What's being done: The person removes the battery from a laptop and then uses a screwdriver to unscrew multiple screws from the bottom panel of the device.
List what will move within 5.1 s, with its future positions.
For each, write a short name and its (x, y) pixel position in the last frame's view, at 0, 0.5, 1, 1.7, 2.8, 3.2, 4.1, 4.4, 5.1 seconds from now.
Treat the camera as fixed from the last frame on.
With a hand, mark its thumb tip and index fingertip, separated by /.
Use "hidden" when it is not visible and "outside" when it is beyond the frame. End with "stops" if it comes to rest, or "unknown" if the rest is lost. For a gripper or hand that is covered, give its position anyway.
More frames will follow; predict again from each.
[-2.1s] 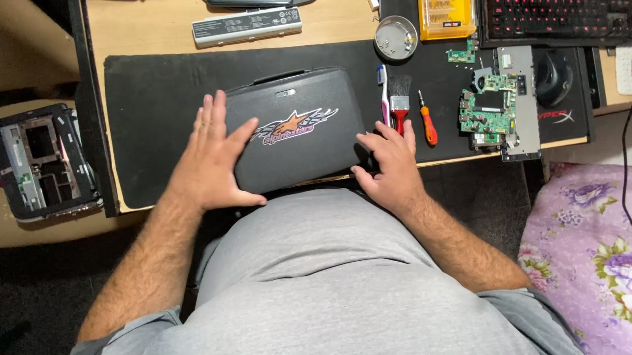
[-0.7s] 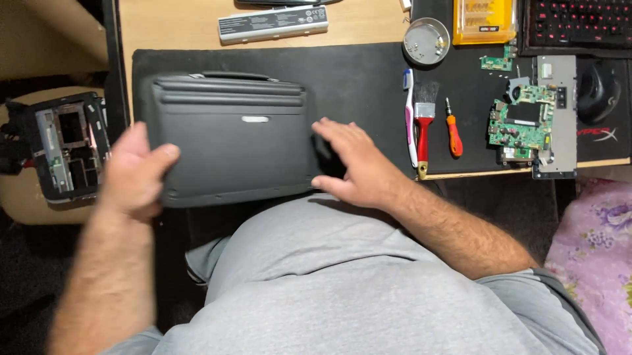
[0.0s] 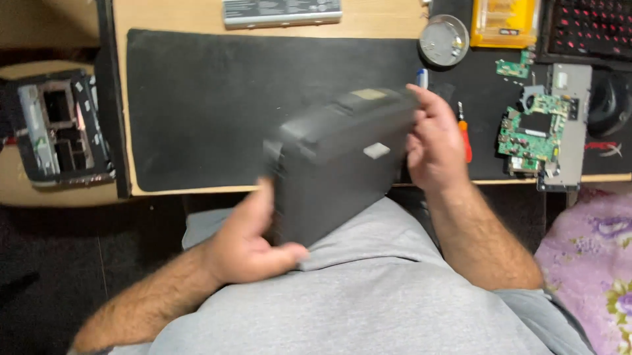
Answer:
dark gray laptop: (341, 163) (409, 230) (397, 225) (315, 138) (310, 143) (311, 142) (315, 145) (311, 144) (309, 143)
black laptop battery: (351, 123) hidden hidden (315, 96) (302, 99) (305, 97) (320, 71) (291, 17) (284, 3)
left hand: (315, 251)/(281, 159) (359, 184)/(376, 140) (138, 122)/(123, 78) (256, 114)/(246, 75) (275, 120)/(275, 87) (276, 108)/(277, 106) (303, 87)/(312, 56) (277, 48)/(279, 6) (269, 24)/outside
right hand: (419, 115)/(415, 86) (515, 185)/(448, 161) (498, 179)/(440, 157) (359, 113)/(384, 68) (338, 121)/(335, 80) (336, 118)/(339, 77) (347, 86)/(368, 42) (341, 101)/(364, 48) (336, 109)/(344, 70)

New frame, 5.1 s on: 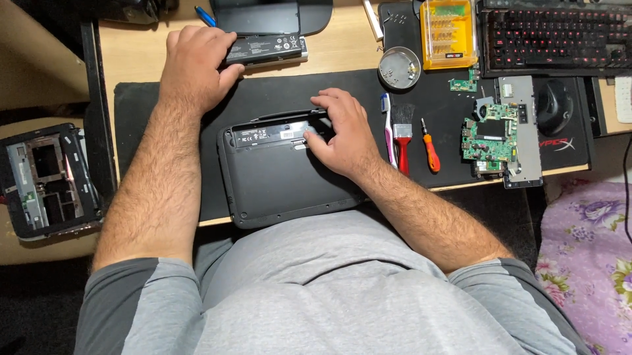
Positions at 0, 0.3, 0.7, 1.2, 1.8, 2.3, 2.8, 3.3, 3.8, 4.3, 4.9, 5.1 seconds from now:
black laptop battery: (255, 48) (254, 50) (256, 51) (264, 52) stops
orange-handled screwdriver: (430, 147) (430, 147) (430, 147) (430, 147) (430, 147) (430, 147) (433, 152) (407, 176) (389, 158) (417, 154) (424, 155) (406, 159)
pink and white toothbrush: (389, 131) (389, 131) (389, 131) (389, 131) (389, 131) (389, 131) (389, 131) (389, 131) (396, 129) (415, 127) (409, 131) (392, 136)
red-handled paintbrush: (403, 139) (403, 139) (403, 139) (403, 139) (403, 139) (403, 139) (403, 139) (403, 139) (412, 131) (430, 130) (423, 131) (408, 137)
left hand: (243, 67)/(234, 37) (238, 73)/(230, 37) (235, 75)/(221, 38) (240, 76)/(227, 45) (240, 70)/(228, 42) (241, 133)/(235, 123) (236, 131)/(233, 124) (235, 136)/(234, 131) (235, 139)/(232, 132) (237, 137)/(231, 127) stops
right hand: (310, 134)/(313, 100) (308, 135)/(312, 102) (307, 136)/(310, 103) (306, 137)/(309, 105) (310, 135)/(313, 106) (397, 154)/(405, 144) (423, 154)/(428, 136) (390, 180)/(386, 165) (380, 170)/(377, 160) (403, 164)/(403, 155) (414, 166)/(410, 156) (399, 171)/(395, 160)

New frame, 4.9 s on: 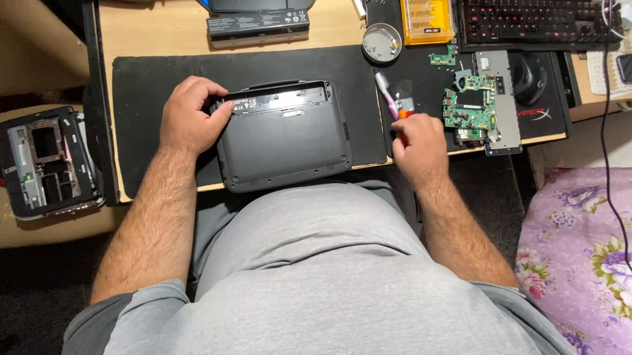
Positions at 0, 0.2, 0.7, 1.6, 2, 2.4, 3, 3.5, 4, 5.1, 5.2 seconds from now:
orange-handled screwdriver: (403, 114) (386, 117) (361, 96) hidden hidden hidden hidden hidden (323, 28) (288, 52) (289, 50)
pink and white toothbrush: (391, 102) (375, 106) (354, 99) outside (320, 4) (311, 12) (314, 3) outside (311, 13) stops
red-handled paintbrush: (405, 102) (391, 107) (364, 92) (313, 1) (310, 21) outside (316, 1) outside (306, 1) stops
left hand: (231, 105)/(225, 95) (231, 104)/(225, 95) (231, 105)/(224, 93) (229, 106)/(223, 97) (225, 104)/(222, 96) (225, 104)/(222, 96) (227, 105)/(223, 96) (227, 106)/(223, 96) (225, 105)/(222, 96) (221, 98)/(223, 96) (211, 98)/(223, 96)
right hand: (398, 137)/(394, 126) (385, 142)/(379, 131) (371, 125)/(368, 114) (326, 13)/(326, 6) (332, 27)/(327, 25) (311, 44)/(314, 27) (314, 50)/(320, 36) (321, 56)/(318, 47) (336, 41)/(331, 28) (304, 89)/(302, 69) (305, 88)/(304, 67)

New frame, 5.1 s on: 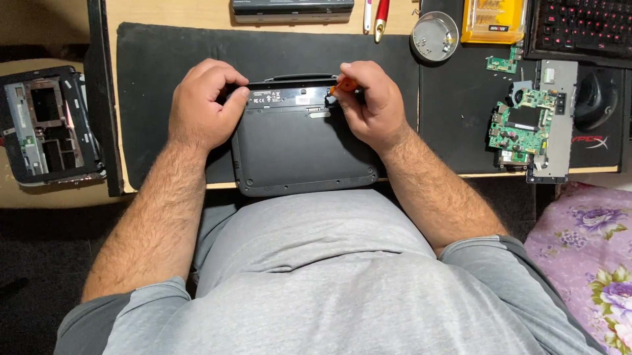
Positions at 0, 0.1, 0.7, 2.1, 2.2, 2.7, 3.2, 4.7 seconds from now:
orange-handled screwdriver: (345, 85) (346, 84) (343, 87) (328, 94) (329, 93) (331, 89) (332, 85) (334, 80)
left hand: (242, 89)/(244, 87) (231, 88)/(245, 86) (227, 90)/(244, 86) (260, 93)/(261, 80) (284, 91)/(286, 72) (333, 93)/(335, 88) (335, 98)/(331, 95) (335, 92)/(332, 89)
right hand: (340, 89)/(343, 69) (340, 88)/(345, 68) (339, 87)/(343, 70) (337, 88)/(316, 80) (322, 101)/(321, 85) (324, 102)/(322, 80) (335, 91)/(326, 73) (336, 85)/(327, 63)

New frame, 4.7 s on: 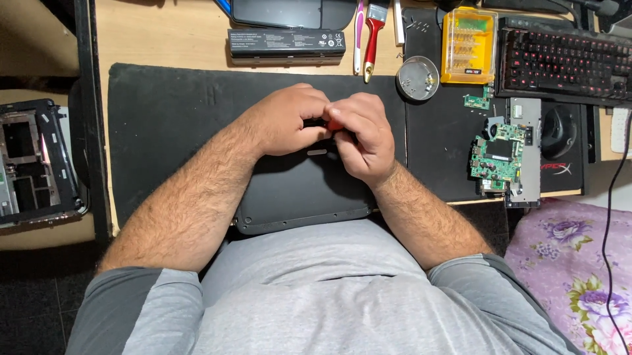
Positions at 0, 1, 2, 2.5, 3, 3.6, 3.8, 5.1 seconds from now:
orange-handled screwdriver: (334, 125) (340, 122) (350, 117) (348, 119) (346, 119) (344, 120) (344, 120) (374, 96)
left hand: (330, 132)/(328, 128) (309, 133)/(316, 120) (236, 47)/(245, 44) (183, 37)/(191, 26) (185, 38)/(191, 35) (205, 38)/(202, 38) (205, 38)/(204, 37) (242, 112)/(257, 117)
right hand: (335, 129)/(328, 111) (339, 124)/(340, 105) (356, 122)/(363, 108) (353, 120)/(355, 109) (350, 122)/(351, 111) (347, 123)/(348, 111) (347, 123)/(347, 111) (385, 96)/(400, 76)

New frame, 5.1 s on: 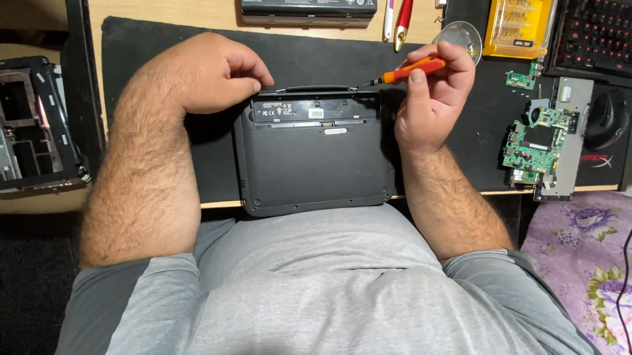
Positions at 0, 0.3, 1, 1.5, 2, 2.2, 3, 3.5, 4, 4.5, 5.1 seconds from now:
orange-handled screwdriver: (407, 71) (332, 100) (266, 101) (259, 102) (259, 102) (258, 103) (244, 105) (242, 100) (243, 109) (240, 106) hidden
left hand: (252, 84)/(270, 89) (246, 88)/(267, 90) (238, 95)/(257, 94) (237, 95)/(254, 99) (235, 96)/(255, 102) (237, 97)/(253, 102) (261, 115)/(261, 98) (266, 102)/(239, 90) (268, 113)/(235, 103) (256, 109)/(247, 108) (256, 111)/(262, 103)
right hand: (420, 72)/(442, 48) (335, 108)/(345, 81) (261, 103)/(256, 87) (255, 101)/(247, 89) (254, 100)/(248, 88) (253, 100)/(243, 90) (246, 103)/(222, 93) (234, 94)/(215, 80) (226, 120)/(223, 100) (252, 98)/(220, 96) (232, 116)/(220, 100)

